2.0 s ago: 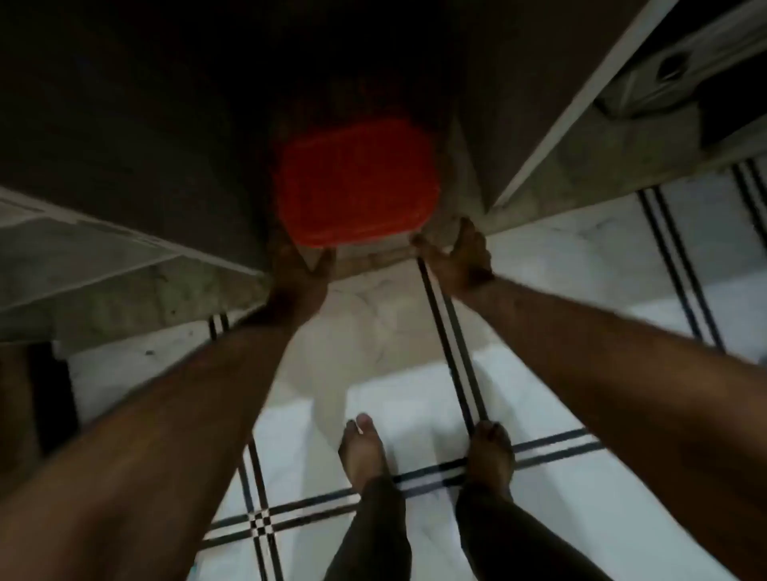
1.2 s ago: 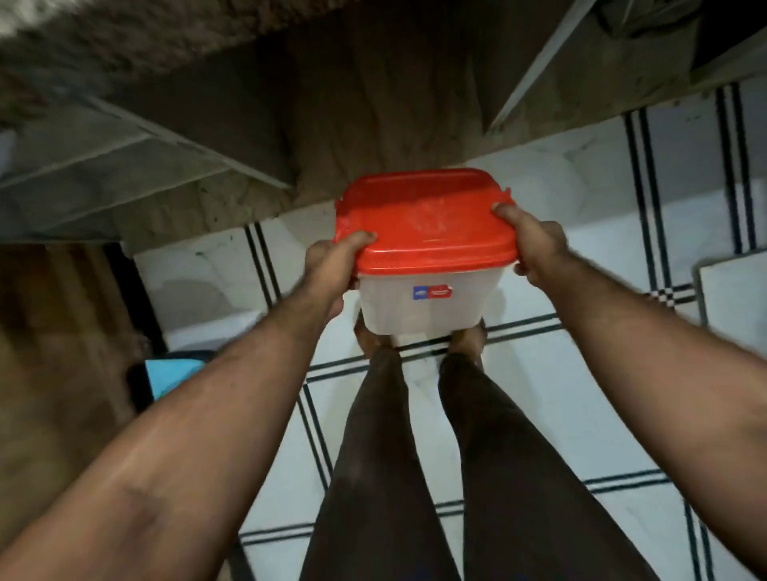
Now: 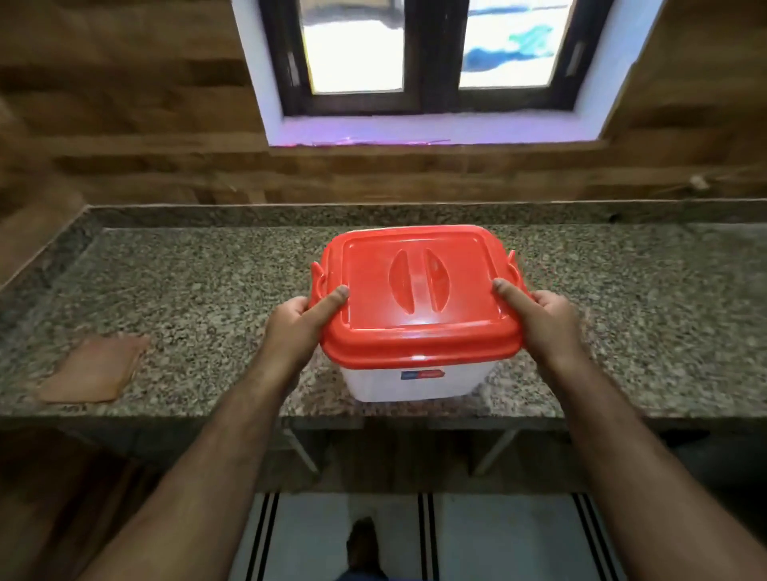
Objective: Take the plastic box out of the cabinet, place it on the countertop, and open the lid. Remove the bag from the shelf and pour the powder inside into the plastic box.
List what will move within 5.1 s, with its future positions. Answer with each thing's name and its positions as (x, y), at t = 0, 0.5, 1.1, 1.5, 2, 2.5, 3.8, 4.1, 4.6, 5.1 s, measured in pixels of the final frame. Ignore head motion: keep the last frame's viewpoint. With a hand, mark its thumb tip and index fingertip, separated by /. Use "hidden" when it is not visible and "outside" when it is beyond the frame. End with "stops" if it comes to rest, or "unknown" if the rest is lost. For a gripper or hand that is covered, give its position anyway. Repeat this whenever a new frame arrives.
translucent plastic box: (417, 365) (388, 310) (397, 271) stops
red plastic lid: (419, 291) (395, 255) (402, 263) (402, 263) (399, 242) (493, 150) (500, 321) stops
left hand: (346, 291)/(344, 307) (329, 239)/(330, 268) (310, 253)/(318, 274) (311, 247)/(323, 257) (295, 243)/(331, 261) (419, 304)/(403, 295) (410, 268)/(393, 255) (286, 193)/(267, 178) outside outside
right hand: (492, 283)/(500, 310) (467, 237)/(460, 271) (473, 271)/(460, 297) (480, 222)/(475, 251) (444, 212)/(461, 208) (515, 154)/(558, 139) (465, 211)/(467, 219) (338, 152)/(349, 159) outside outside

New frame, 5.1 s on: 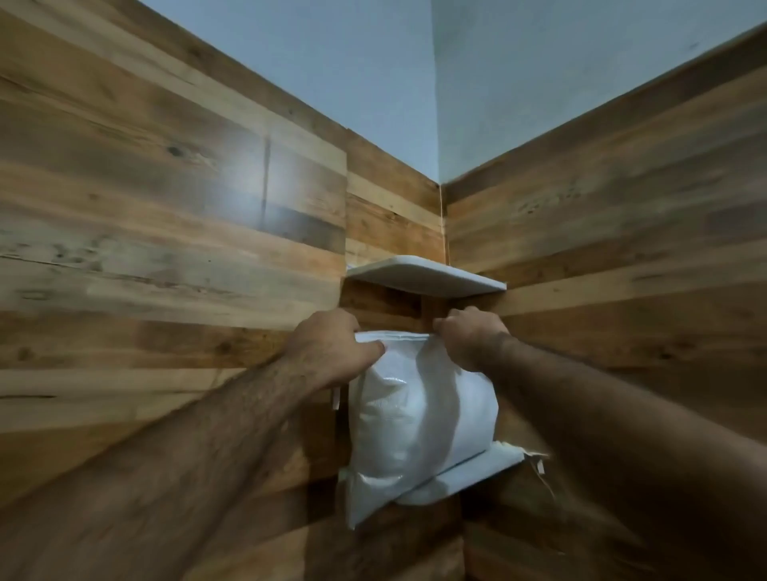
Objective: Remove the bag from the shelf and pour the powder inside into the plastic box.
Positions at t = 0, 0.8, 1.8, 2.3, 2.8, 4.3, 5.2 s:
white zippered bag: (419, 413) (545, 493) hidden hidden hidden hidden hidden
left hand: (385, 341)/(357, 348) (491, 339)/(467, 388) unknown
right hand: (450, 332)/(437, 326) (564, 336)/(545, 347) unknown

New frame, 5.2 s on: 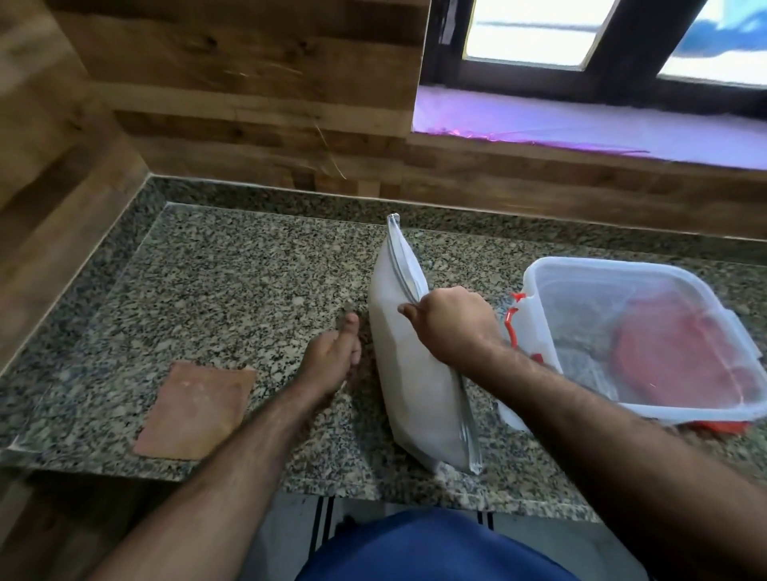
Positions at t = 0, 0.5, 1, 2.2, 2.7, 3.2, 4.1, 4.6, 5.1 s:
white zippered bag: (419, 353) (373, 324) (397, 212) (674, 209) (676, 222) (719, 244) (717, 293) (659, 298) (640, 303)
left hand: (354, 311)/(356, 363) (275, 242)/(305, 253) (210, 119)/(232, 177) outside outside outside outside (736, 139)/(644, 162) (532, 244)/(526, 246)
right hand: (398, 299)/(432, 322) (343, 247)/(409, 266) (475, 178)/(552, 214) (727, 219)/(682, 246) (711, 257)/(675, 281) (748, 292)/(671, 301) outside outside (756, 278)/(723, 271)

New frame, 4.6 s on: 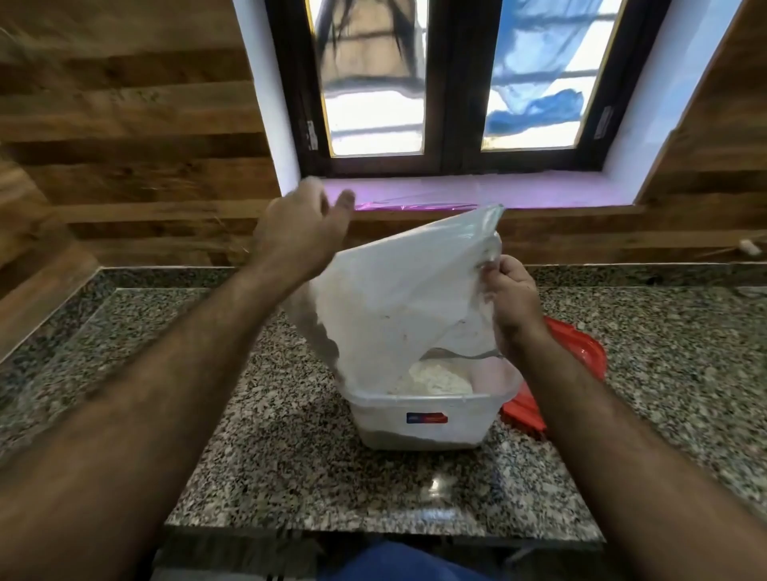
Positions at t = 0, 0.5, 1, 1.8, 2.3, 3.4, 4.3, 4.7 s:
white zippered bag: (401, 305) (397, 312) (412, 309) (407, 309) (405, 312) (408, 301) (410, 280) (408, 283)
left hand: (351, 190)/(327, 210) (279, 274)/(295, 278) (302, 248)/(314, 254) (246, 251)/(244, 249) (340, 256)/(272, 206) (374, 220)/(336, 236) (342, 187)/(311, 216) (326, 201)/(298, 232)
right hand: (484, 259)/(474, 266) (490, 284)/(477, 282) (514, 260)/(536, 224) (421, 246)/(420, 254) (413, 250)/(414, 256) (435, 272)/(457, 218) (503, 226)/(555, 196) (536, 211)/(481, 225)

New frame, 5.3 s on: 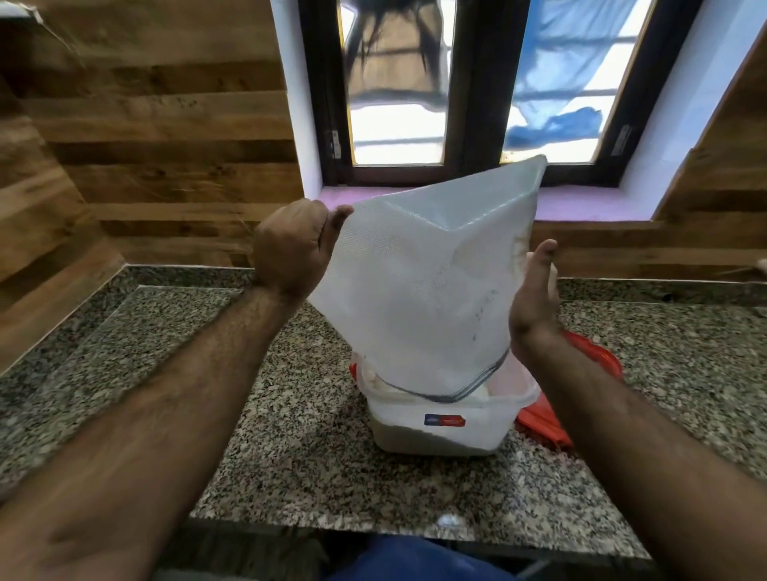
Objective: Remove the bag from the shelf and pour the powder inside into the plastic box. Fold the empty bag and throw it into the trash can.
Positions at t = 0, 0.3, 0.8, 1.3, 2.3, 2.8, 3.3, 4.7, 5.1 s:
red plastic lid: (563, 389) (563, 389) (563, 389) (563, 389) (563, 389) (563, 389) (563, 389) (572, 374) (588, 304)
white zippered bag: (425, 281) (421, 272) (401, 245) (306, 292) (257, 395) (263, 404) (263, 403) (251, 404) (251, 404)
left hand: (339, 203)/(316, 234) (337, 209)/(317, 239) (286, 229)/(293, 261) (220, 320)/(243, 334) (205, 399)/(199, 368) (247, 381)/(250, 348) (254, 383)/(259, 348) (490, 396)/(453, 395) (481, 371)/(445, 395)
right hand: (551, 241)/(525, 250) (502, 270)/(497, 270) (520, 248)/(469, 248) (349, 258)/(342, 251) (252, 370)/(272, 344) (241, 414)/(263, 382) (224, 434)/(267, 380) (539, 443)/(542, 438) (577, 326)/(576, 329)

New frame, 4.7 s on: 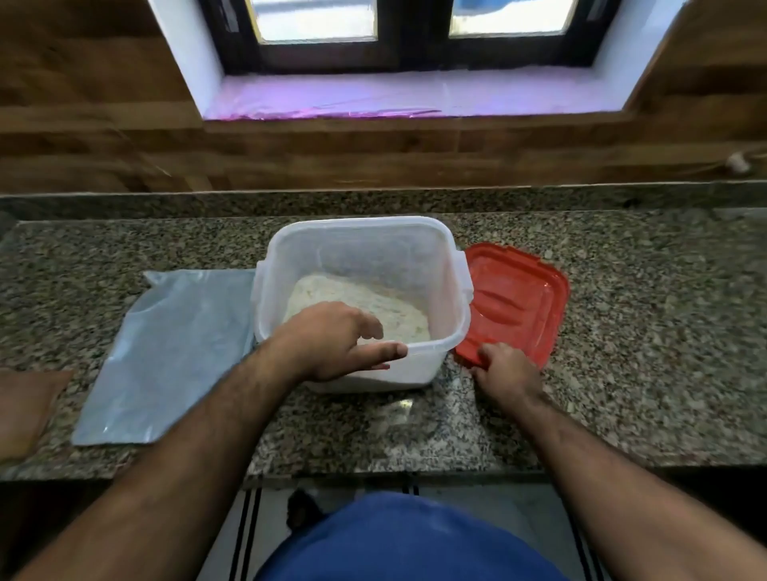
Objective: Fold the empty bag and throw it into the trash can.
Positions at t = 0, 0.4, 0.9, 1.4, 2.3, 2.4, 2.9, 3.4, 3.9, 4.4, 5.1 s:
translucent plastic box: (362, 305) (362, 305) (362, 305) (362, 305) (362, 305) (362, 305) (362, 305) (371, 356) (366, 264) (366, 229) (363, 220)
red plastic lid: (509, 305) (499, 235) (353, 196) (374, 283) (374, 290) (373, 290) (366, 288) (364, 268) (361, 186) (363, 154) (358, 156)
left hand: (405, 346)/(377, 339) (397, 317)/(362, 343) (236, 172)/(263, 186) (287, 256)/(289, 257) (296, 262)/(290, 285) (295, 260)/(275, 279) (312, 266)/(275, 233) (344, 281)/(305, 246) (349, 192)/(314, 171) (350, 159)/(318, 144) (256, 278)/(245, 261)
right hand: (477, 372)/(481, 366) (518, 252)/(518, 254) (473, 155)/(458, 153) (401, 253)/(468, 254) (405, 261)/(446, 282) (404, 258)/(463, 284) (395, 265)/(460, 244) (385, 272)/(422, 242) (381, 188)/(412, 171) (387, 152)/(412, 141) (296, 285)/(305, 235)

